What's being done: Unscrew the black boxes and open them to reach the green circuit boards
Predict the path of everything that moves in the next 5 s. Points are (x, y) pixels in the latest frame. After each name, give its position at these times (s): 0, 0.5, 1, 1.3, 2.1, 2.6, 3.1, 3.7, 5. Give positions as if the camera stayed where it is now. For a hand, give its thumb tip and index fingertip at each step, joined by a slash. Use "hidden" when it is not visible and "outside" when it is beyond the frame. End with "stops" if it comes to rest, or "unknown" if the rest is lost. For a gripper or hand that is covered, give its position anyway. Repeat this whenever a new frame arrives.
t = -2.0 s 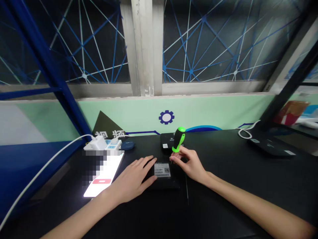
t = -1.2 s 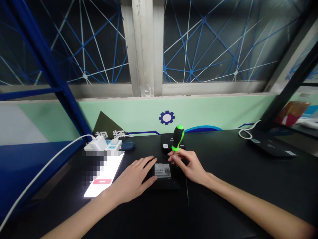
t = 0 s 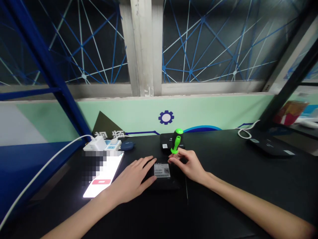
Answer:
lime green and black screwdriver: (176, 145) (176, 144) (176, 141) (175, 142) (184, 139) (198, 138) (195, 146) (196, 163) (190, 151)
left hand: (155, 178)/(158, 160) (155, 178)/(159, 160) (155, 178)/(159, 160) (155, 178)/(158, 160) (155, 179)/(159, 161) (155, 178)/(158, 160) (155, 179)/(158, 160) (153, 176)/(158, 160) (146, 170)/(152, 159)
right hand: (170, 159)/(170, 159) (171, 160)/(168, 158) (172, 158)/(169, 157) (172, 157)/(170, 158) (177, 152)/(176, 151) (190, 137)/(191, 135) (189, 140)/(190, 133) (188, 155)/(190, 151) (173, 195)/(170, 159)

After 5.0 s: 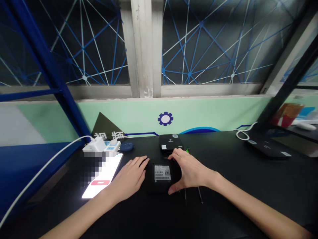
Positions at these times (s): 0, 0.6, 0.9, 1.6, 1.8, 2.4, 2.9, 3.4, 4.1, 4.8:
black set-top box: (162, 175) (166, 162) (162, 165) (162, 170) (158, 170) (153, 173) (150, 172) (150, 164) (149, 160) (150, 148)
left hand: (145, 170)/(151, 160) (146, 170)/(151, 162) (145, 170)/(151, 160) (151, 173)/(156, 159) (149, 170)/(148, 166) (147, 171)/(143, 167) (152, 178)/(149, 163) (152, 174)/(147, 157) (152, 175)/(149, 176) (154, 179)/(152, 158)
right hand: (171, 195)/(169, 160) (171, 169)/(169, 149) (174, 170)/(162, 160) (174, 186)/(167, 171) (175, 170)/(170, 168) (174, 163)/(171, 164) (175, 162)/(172, 164) (174, 163)/(172, 165) (174, 161)/(175, 165) (176, 155)/(171, 149)

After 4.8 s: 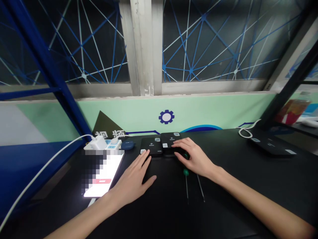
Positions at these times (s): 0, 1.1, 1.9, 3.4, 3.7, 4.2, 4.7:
black set-top box: (171, 140) (168, 139) (164, 177) (162, 162) (162, 166) (161, 176) (160, 176)
left hand: (155, 177)/(154, 156) (148, 167)/(150, 164) (145, 167)/(136, 176) (151, 168)/(147, 151) (154, 173)/(155, 157) (154, 193)/(157, 158) (155, 194)/(154, 156)
right hand: (177, 153)/(172, 148) (169, 150)/(165, 131) (168, 200)/(158, 162) (172, 165)/(168, 150) (175, 174)/(167, 165) (181, 151)/(185, 157) (193, 147)/(196, 153)

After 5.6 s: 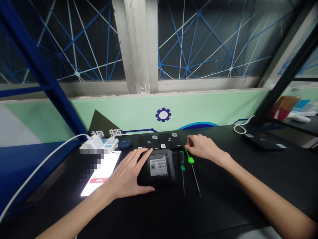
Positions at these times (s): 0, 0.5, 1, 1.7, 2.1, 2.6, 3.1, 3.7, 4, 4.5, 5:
dark green screwdriver: (182, 167) (182, 167) (180, 164) (177, 137) (176, 140) (177, 141) (173, 138) (171, 137) (172, 138) (172, 140) (171, 143)
black set-top box: (158, 171) (156, 171) (156, 178) (156, 180) (157, 180) (156, 181) (157, 181) (157, 181) (158, 182) (157, 182) (156, 186)
black box cover with white label: (158, 167) (155, 167) (156, 174) (156, 176) (156, 175) (156, 175) (156, 176) (157, 175) (156, 176) (156, 177) (156, 181)
left hand: (152, 185)/(153, 149) (155, 187)/(150, 157) (155, 179)/(148, 164) (156, 193)/(158, 163) (156, 193)/(158, 163) (156, 198)/(158, 162) (157, 199)/(158, 162) (157, 202)/(159, 162) (157, 203)/(160, 162) (156, 205)/(161, 164) (155, 212)/(161, 166)
right hand: (188, 145)/(192, 148) (182, 149)/(192, 158) (177, 159)/(186, 164) (175, 140)/(177, 138) (173, 143)/(175, 137) (175, 145)/(174, 142) (171, 143)/(168, 144) (169, 141)/(167, 144) (171, 141)/(168, 144) (170, 143)/(168, 146) (168, 145)/(167, 150)

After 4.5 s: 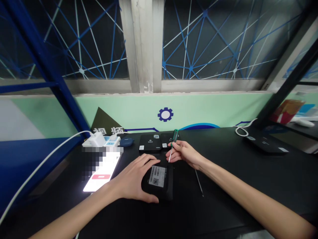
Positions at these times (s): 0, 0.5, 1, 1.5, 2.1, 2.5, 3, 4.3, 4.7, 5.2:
dark green screwdriver: (174, 140) (173, 143) (173, 142) (181, 137) (180, 159) (178, 159) (186, 181) stops
black box cover with white label: (158, 176) (157, 179) (158, 180) (157, 175) (159, 173) (159, 173) (160, 174) (160, 174) (167, 154) (163, 140)
left hand: (157, 204)/(162, 163) (156, 210)/(163, 165) (156, 208)/(162, 162) (159, 202)/(160, 160) (145, 161)/(150, 153) (144, 163)/(147, 160) (144, 164)/(148, 160) (144, 163)/(146, 160) (146, 162)/(142, 167) (145, 164)/(137, 178)
right hand: (172, 143)/(170, 146) (170, 145)/(169, 150) (170, 146)/(169, 150) (176, 143)/(175, 138) (175, 157)/(187, 161) (175, 155)/(184, 160) (168, 204)/(157, 163) (168, 197)/(160, 168) (172, 168)/(172, 149) (165, 147)/(168, 137)

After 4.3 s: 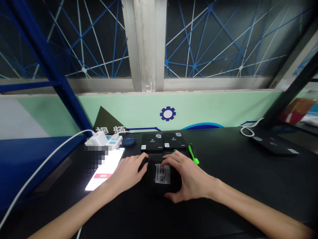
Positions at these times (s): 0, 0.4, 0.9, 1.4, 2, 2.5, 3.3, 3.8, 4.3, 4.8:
black box cover with white label: (162, 174) (169, 154) (165, 139) stops
green circuit board: hidden (162, 178) (162, 178) (162, 178) (162, 178) (162, 176) (179, 163) (180, 156) (169, 169) (163, 180)
left hand: (146, 163)/(148, 160) (148, 161)/(144, 167) (147, 164)/(139, 178) (146, 164)/(138, 174) (145, 164)/(140, 173) (143, 164)/(137, 173) (144, 171)/(141, 182) (147, 174)/(142, 186) (143, 176)/(140, 188) (144, 181)/(140, 194)
right hand: (170, 198)/(162, 168) (174, 168)/(174, 149) (167, 147)/(170, 137) (169, 149)/(166, 139) (176, 170)/(176, 169) (172, 175)/(170, 165) (181, 163)/(181, 160) (181, 158)/(181, 156) (176, 169)/(175, 167) (175, 176)/(175, 173)

